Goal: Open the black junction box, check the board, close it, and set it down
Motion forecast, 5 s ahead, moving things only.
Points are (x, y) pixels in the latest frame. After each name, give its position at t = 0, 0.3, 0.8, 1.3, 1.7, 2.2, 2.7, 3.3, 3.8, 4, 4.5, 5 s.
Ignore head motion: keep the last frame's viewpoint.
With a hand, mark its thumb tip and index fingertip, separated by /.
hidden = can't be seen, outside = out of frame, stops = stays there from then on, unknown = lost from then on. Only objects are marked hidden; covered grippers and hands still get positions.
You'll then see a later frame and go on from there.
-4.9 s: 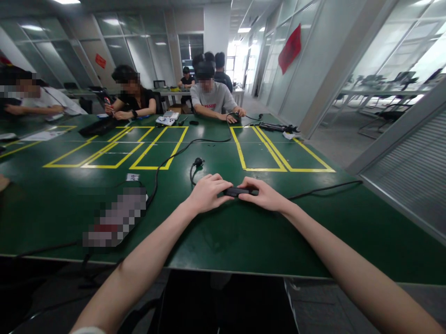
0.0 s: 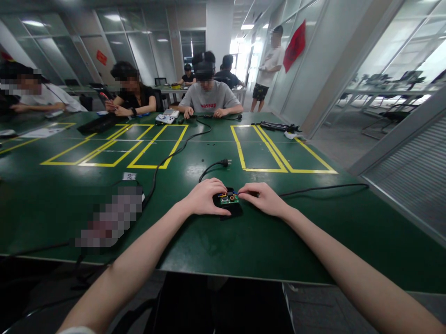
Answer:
left hand: (231, 217)/(228, 199) (230, 213)/(229, 196) (220, 198)/(218, 197) (214, 199)/(215, 199) (215, 200)/(214, 199) (216, 199)/(213, 199) (216, 197)/(211, 198) (216, 197)/(212, 198) (218, 191)/(214, 194) (219, 198)/(212, 198) (217, 209)/(211, 207) (219, 206)/(216, 203)
right hand: (236, 195)/(237, 199) (235, 199)/(236, 202) (235, 198)/(234, 198) (235, 198)/(229, 197) (235, 198)/(229, 197) (236, 198)/(229, 194) (233, 207)/(234, 193) (232, 203)/(234, 195) (241, 189)/(241, 196) (240, 193)/(240, 200) (237, 202)/(239, 207) (237, 194)/(250, 205)

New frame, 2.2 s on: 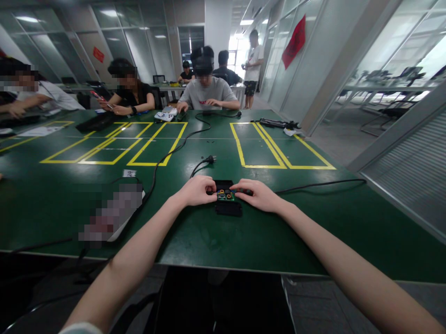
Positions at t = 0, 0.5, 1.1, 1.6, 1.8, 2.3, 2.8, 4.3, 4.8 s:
left hand: (216, 196)/(212, 195) (216, 194)/(210, 195) (215, 193)/(211, 194) (217, 187)/(213, 190) (218, 194)/(212, 195) (217, 205)/(210, 203) (219, 202)/(216, 199) (217, 198)/(216, 198) (219, 190)/(215, 187)
right hand: (235, 194)/(229, 191) (233, 203)/(233, 189) (231, 199)/(233, 191) (240, 185)/(240, 192) (239, 189)/(240, 196) (236, 198)/(239, 203) (236, 190)/(249, 201) (235, 188)/(241, 197) (235, 189)/(238, 189)

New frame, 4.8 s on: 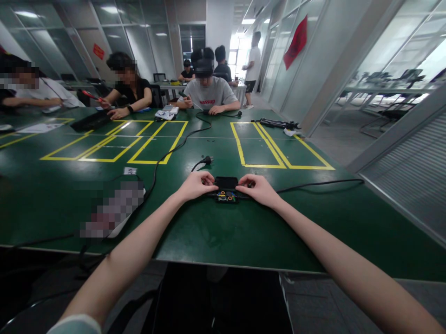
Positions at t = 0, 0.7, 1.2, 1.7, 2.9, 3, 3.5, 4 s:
black junction box lid: (226, 183) (227, 186) (228, 186) (228, 186) (228, 194) stops
left hand: (219, 189)/(215, 186) (219, 192)/(213, 188) (219, 191)/(213, 187) (218, 190)/(214, 186) (216, 186)/(215, 189) (217, 187)/(215, 189) (223, 192)/(217, 191) (228, 188)/(223, 193)

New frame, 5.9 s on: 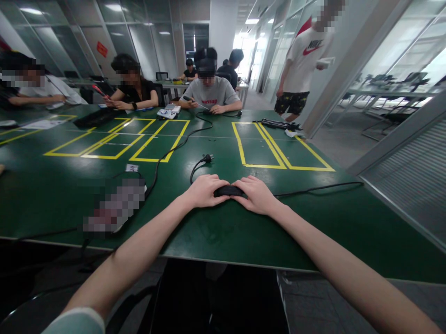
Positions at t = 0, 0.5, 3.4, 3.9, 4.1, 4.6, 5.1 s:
black junction box: (230, 192) (234, 192) (314, 175) (270, 183) (249, 187) (226, 204) (232, 211)
green circuit board with power cord: hidden hidden (324, 169) (273, 178) (251, 181) (226, 197) (231, 192)
left hand: (228, 197)/(228, 189) (229, 196)/(229, 188) (228, 191)/(231, 190) (230, 192)/(233, 190) (232, 194)/(235, 185) (233, 211)/(224, 194) (223, 196)/(222, 191)
right hand: (231, 196)/(231, 192) (232, 198)/(233, 190) (314, 168)/(321, 167) unknown

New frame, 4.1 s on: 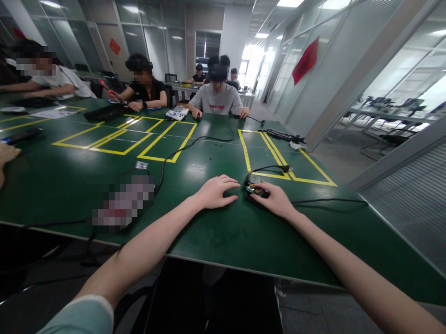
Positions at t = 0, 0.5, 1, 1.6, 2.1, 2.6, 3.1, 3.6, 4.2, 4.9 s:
black junction box: (254, 194) (232, 208) (238, 216) stops
green circuit board with power cord: (255, 188) (231, 202) (235, 197) (235, 195) (234, 196) (233, 199) (234, 199) (234, 197) (233, 198) (239, 214)
left hand: (237, 199)/(240, 190) (237, 216)/(228, 199) (227, 200)/(226, 196) (225, 197)/(228, 192) (225, 196)/(228, 193) (226, 202)/(228, 196) (224, 202)/(228, 196) (221, 194)/(226, 193) (216, 191)/(225, 192) (225, 212)/(226, 210)
right hand: (250, 195)/(250, 189) (234, 210)/(230, 200) (241, 197)/(239, 196) (241, 195)/(239, 195) (240, 196)/(239, 196) (240, 198)/(238, 200) (242, 199)/(237, 198) (243, 200)/(238, 199) (242, 201)/(246, 202) (249, 219)/(254, 217)

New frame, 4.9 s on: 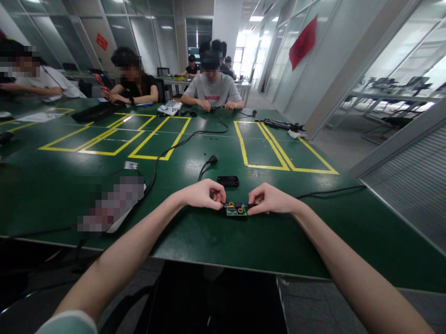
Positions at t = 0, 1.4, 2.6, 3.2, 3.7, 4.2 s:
black junction box: (236, 215) (230, 198) stops
green circuit board with power cord: (236, 210) (229, 194) stops
left hand: (221, 209)/(222, 207) (218, 193)/(215, 196) (215, 180)/(216, 181) stops
right hand: (245, 215)/(252, 212) (241, 191)/(241, 198) (239, 183)/(236, 182) (240, 182)/(235, 181) (239, 179)/(238, 179) (240, 178)/(239, 178)

